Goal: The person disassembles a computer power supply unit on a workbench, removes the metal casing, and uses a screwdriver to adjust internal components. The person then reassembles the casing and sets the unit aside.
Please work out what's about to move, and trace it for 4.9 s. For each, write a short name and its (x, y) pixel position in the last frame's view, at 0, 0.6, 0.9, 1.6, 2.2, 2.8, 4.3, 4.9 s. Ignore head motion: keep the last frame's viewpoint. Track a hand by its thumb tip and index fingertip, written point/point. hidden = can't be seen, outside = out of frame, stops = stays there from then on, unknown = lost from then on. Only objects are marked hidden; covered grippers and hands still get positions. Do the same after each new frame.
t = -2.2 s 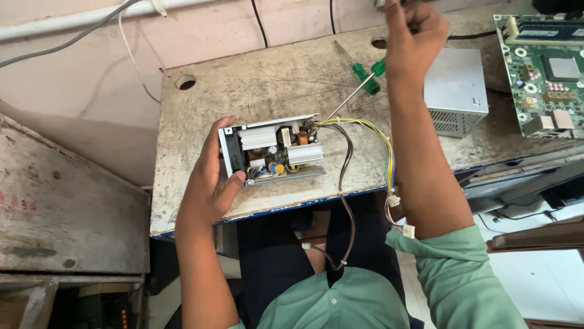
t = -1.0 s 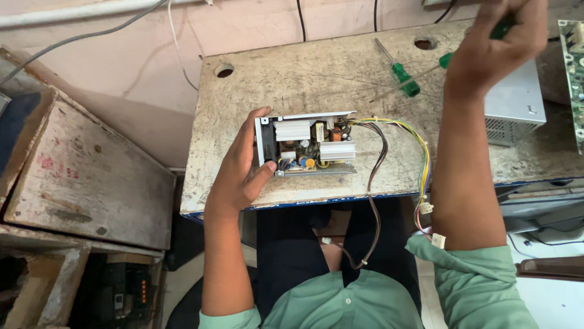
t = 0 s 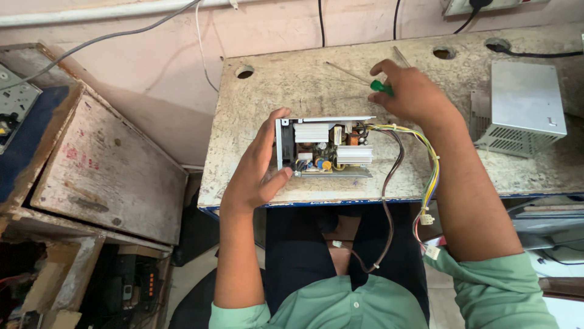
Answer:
open power supply unit with wires: (325, 147) (324, 148) (324, 150) (323, 151) (325, 149) (324, 148) (294, 151) (301, 144)
long green-handled screwdriver: (378, 86) (376, 91) (376, 92) (382, 87) (448, 33) (424, 30) (352, 98) (366, 87)
left hand: (288, 176)/(279, 109) (290, 172)/(280, 109) (287, 179)/(282, 114) (315, 190)/(280, 107) (311, 181)/(283, 108) (312, 180)/(281, 107) (261, 140)/(275, 121) (296, 188)/(306, 170)
right hand: (373, 101)/(377, 75) (370, 107)/(373, 83) (370, 107)/(372, 85) (377, 101)/(384, 82) (430, 29)/(472, 3) (409, 30)/(439, 11) (341, 105)/(333, 97) (346, 97)/(352, 81)

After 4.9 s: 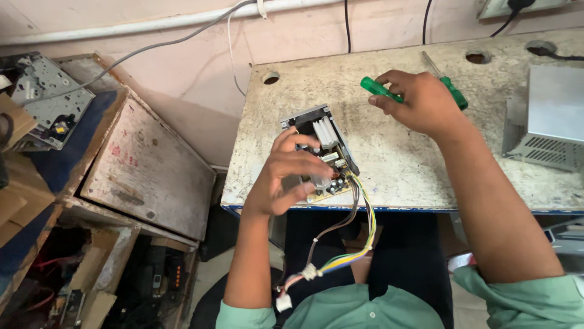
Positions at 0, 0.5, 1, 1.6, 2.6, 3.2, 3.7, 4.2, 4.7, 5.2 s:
open power supply unit with wires: (322, 149) (319, 151) (316, 156) (316, 157) (359, 150) (331, 139) (327, 141) (320, 142) (326, 142) (328, 149)
long green-handled screwdriver: (389, 93) (387, 96) (382, 97) (382, 112) (401, 93) (398, 96) (401, 98) (403, 92) (406, 103) (385, 116)
left hand: (316, 192)/(326, 175) (307, 198)/(316, 183) (290, 201)/(302, 186) (308, 198)/(312, 145) (331, 180)/(339, 168) (334, 164)/(326, 152) (319, 163)/(314, 153) (312, 157)/(304, 150) (321, 161)/(311, 151) (326, 181)/(321, 166)
right hand: (372, 103)/(379, 86) (370, 106)/(378, 85) (367, 108)/(373, 86) (352, 132)/(360, 108) (372, 103)/(389, 98) (372, 108)/(387, 101) (370, 115)/(390, 104) (373, 105)/(390, 99) (380, 124)/(413, 116) (361, 143)/(379, 133)

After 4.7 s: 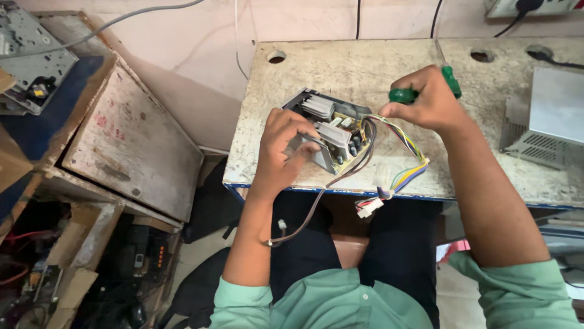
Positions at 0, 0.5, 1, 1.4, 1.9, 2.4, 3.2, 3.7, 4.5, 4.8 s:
open power supply unit with wires: (328, 128) (329, 135) (331, 132) (333, 132) (325, 135) (335, 137) (352, 139) (347, 134) (354, 135) (360, 138)
long green-handled screwdriver: (407, 96) (386, 107) (381, 112) (382, 113) (381, 99) (378, 97) (383, 104) (407, 93) (406, 92) (407, 87)
left hand: (323, 146)/(314, 135) (325, 167)/(322, 151) (331, 179)/(340, 150) (332, 181)/(340, 150) (305, 128)/(288, 113) (333, 198)/(328, 123) (342, 189)/(335, 136) (307, 143)/(307, 120) (313, 137)/(312, 128) (311, 139)/(318, 124)
right hand: (380, 114)/(411, 109) (360, 132)/(378, 123) (357, 132)/(373, 130) (358, 133)/(368, 129) (357, 116)/(374, 109) (361, 107)/(352, 84) (381, 118)/(358, 97) (378, 103)/(408, 109) (381, 104)/(399, 104) (380, 94)/(384, 91)

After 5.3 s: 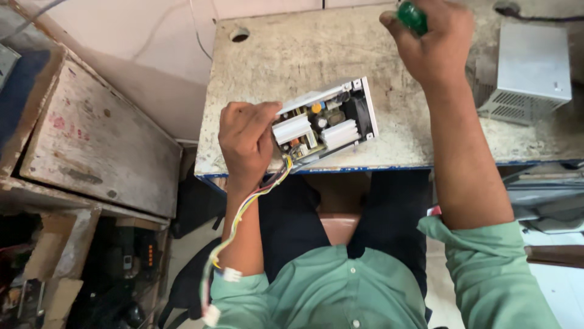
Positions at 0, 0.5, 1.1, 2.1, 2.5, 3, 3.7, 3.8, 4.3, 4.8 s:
open power supply unit with wires: (322, 122) (323, 120) (324, 129) (320, 125) (326, 133) (327, 138) (329, 137) (327, 137) (322, 125) (322, 127)
long green-handled screwdriver: (413, 18) (382, 54) (388, 66) (383, 64) (391, 65) (386, 67) (382, 65) (382, 64) stops
left hand: (270, 118)/(277, 105) (269, 111)/(276, 102) (277, 116)/(279, 107) (271, 111)/(273, 105) (281, 121)/(279, 115) (284, 141)/(283, 131) (291, 150)/(282, 132) (286, 135)/(278, 119) (288, 135)/(274, 109) (287, 138)/(279, 110)
right hand: (387, 22)/(409, 26) (352, 68)/(368, 65) (355, 91)/(386, 78) (353, 83)/(392, 79) (358, 91)/(393, 81) (353, 93)/(397, 77) (352, 78)/(387, 79) (352, 72)/(381, 76) (353, 76)/(369, 76) (353, 77)/(370, 76)

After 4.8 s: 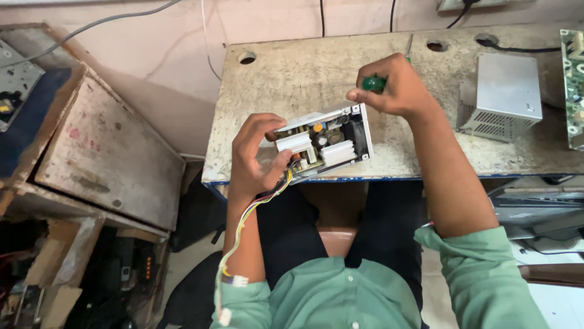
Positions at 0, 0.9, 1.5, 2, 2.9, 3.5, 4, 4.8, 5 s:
long green-handled screwdriver: (374, 84) (447, 46) (433, 102) (441, 105) (449, 130) (441, 142) (437, 147) (456, 142) (458, 144)
left hand: (288, 151)/(282, 125) (290, 155)/(287, 125) (296, 158)/(294, 125) (274, 165)/(293, 128) (279, 169)/(292, 129) (297, 170)/(292, 134) (298, 161)/(292, 132) (305, 165)/(294, 139) (305, 164)/(295, 138)
right hand: (350, 97)/(366, 97) (478, 19)/(465, 29) (498, 82)/(461, 80) (503, 84)/(470, 83) (501, 125)/(490, 116) (491, 146)/(486, 131) (477, 153)/(484, 136) (508, 139)/(498, 128) (511, 141)/(502, 129)

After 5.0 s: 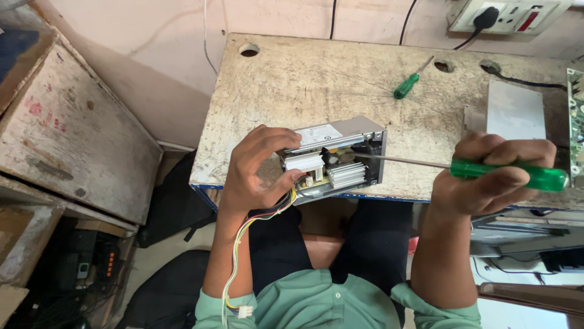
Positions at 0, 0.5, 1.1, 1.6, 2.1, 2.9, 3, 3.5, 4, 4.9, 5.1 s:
open power supply unit with wires: (332, 158) (329, 154) (329, 149) (331, 149) (335, 150) (320, 142) (319, 144) (313, 142) (304, 137) (287, 102) (278, 103)
long green-handled screwdriver: (458, 168) (457, 172) (424, 210) (409, 203) (406, 179) (437, 93) (413, 83) (430, 88) (448, 83) (362, 101) (361, 102)
left hand: (302, 172)/(295, 144) (293, 161)/(291, 132) (295, 155)/(291, 127) (292, 158)/(294, 127) (286, 161)/(294, 128) (279, 147)/(284, 118) (276, 144)/(281, 122) (295, 184)/(290, 128) (279, 162)/(276, 114) (239, 93)/(242, 93) (233, 92)/(233, 88)
right hand: (512, 172)/(501, 158) (518, 176)/(492, 165) (463, 236)/(459, 203) (444, 237)/(444, 197) (448, 192)/(448, 174) (485, 72)/(462, 72) (463, 63)/(434, 70) (486, 81)/(455, 77) (501, 70)/(472, 71) (330, 115)/(349, 91) (332, 107)/(353, 99)

